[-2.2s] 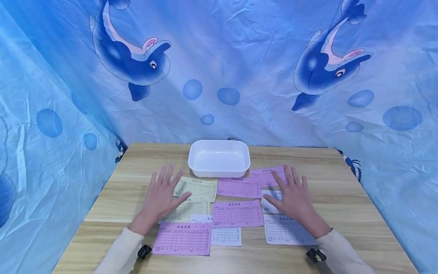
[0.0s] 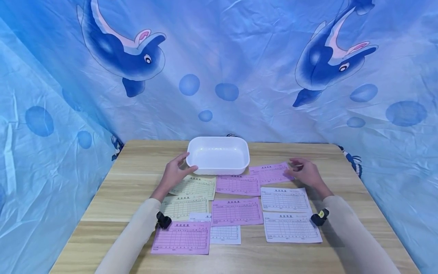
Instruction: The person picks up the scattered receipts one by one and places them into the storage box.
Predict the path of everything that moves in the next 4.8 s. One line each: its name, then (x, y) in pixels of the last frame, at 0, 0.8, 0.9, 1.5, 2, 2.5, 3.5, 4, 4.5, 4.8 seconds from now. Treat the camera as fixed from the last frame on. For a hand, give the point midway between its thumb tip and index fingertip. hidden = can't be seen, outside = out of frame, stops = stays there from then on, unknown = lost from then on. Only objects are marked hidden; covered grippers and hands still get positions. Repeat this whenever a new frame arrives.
pink receipt: (271, 174) (271, 173) (271, 173) (275, 172) (278, 165) (281, 156) (259, 139) (237, 140) (221, 143) (216, 146)
right hand: (286, 167) (284, 169) (284, 169) (288, 167) (293, 165) (296, 156) (274, 141) (251, 142) (233, 145) (228, 147)

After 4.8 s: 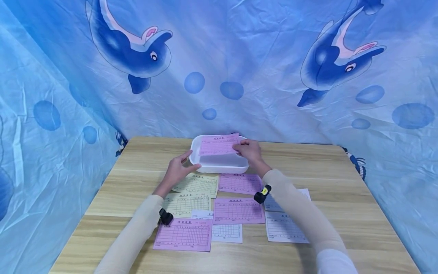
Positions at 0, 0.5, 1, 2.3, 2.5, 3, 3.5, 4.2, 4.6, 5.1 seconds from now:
pink receipt: (220, 145) (215, 150) (214, 155) (219, 156) stops
white receipt: (274, 203) (274, 203) (274, 203) (274, 203) (274, 203) (274, 203) (274, 203) (288, 193) (288, 192) (290, 189)
right hand: (231, 146) (225, 150) (223, 151) (274, 152) (285, 161) (304, 181) (306, 190) (304, 193) (305, 194) (307, 189)

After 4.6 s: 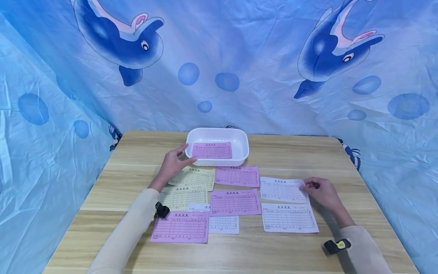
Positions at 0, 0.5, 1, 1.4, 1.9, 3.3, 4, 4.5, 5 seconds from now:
white receipt: (284, 190) (286, 187) (289, 175) (283, 162) (265, 145) (218, 139) (211, 145) (209, 147) (212, 151)
right hand: (300, 187) (303, 182) (308, 172) (302, 160) (283, 142) (232, 133) (222, 136) (220, 139) (231, 132)

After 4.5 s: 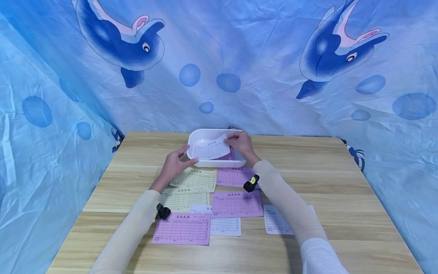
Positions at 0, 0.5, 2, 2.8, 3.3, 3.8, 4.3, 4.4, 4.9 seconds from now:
white receipt: (276, 221) (276, 221) (276, 221) (276, 221) (297, 223) (297, 224) (297, 215) (297, 210) (292, 193)
right hand: (222, 140) (233, 133) (306, 187) (308, 206) (306, 209) (308, 213) (309, 204) (310, 201) (309, 186)

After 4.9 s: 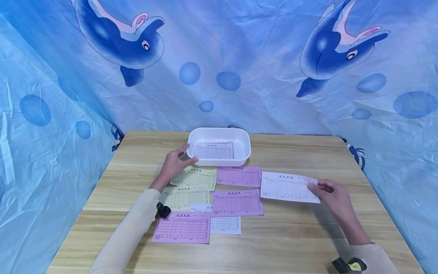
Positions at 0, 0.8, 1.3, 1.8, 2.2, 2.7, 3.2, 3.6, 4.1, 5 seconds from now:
white receipt: (290, 187) (276, 170) (266, 157) (255, 145) (245, 138) (230, 136) (218, 137) (213, 142) (210, 146) (213, 150)
right hand: (309, 185) (295, 166) (285, 153) (273, 141) (261, 133) (244, 130) (230, 131) (224, 135) (221, 138) (234, 132)

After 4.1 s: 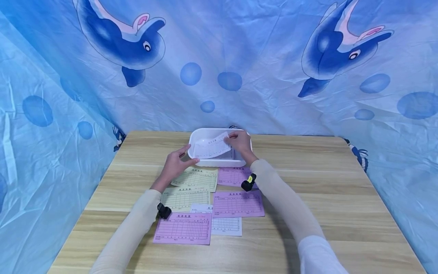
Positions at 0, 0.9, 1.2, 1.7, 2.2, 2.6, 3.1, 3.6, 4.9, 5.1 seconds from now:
pink receipt: (235, 177) (235, 177) (235, 177) (235, 177) (235, 177) (235, 177) (239, 176) (241, 176) (246, 174) (245, 175)
right hand: (222, 138) (235, 132) (244, 138) (258, 153) (259, 165) (258, 170) (257, 172) (257, 175) (263, 173) (263, 174)

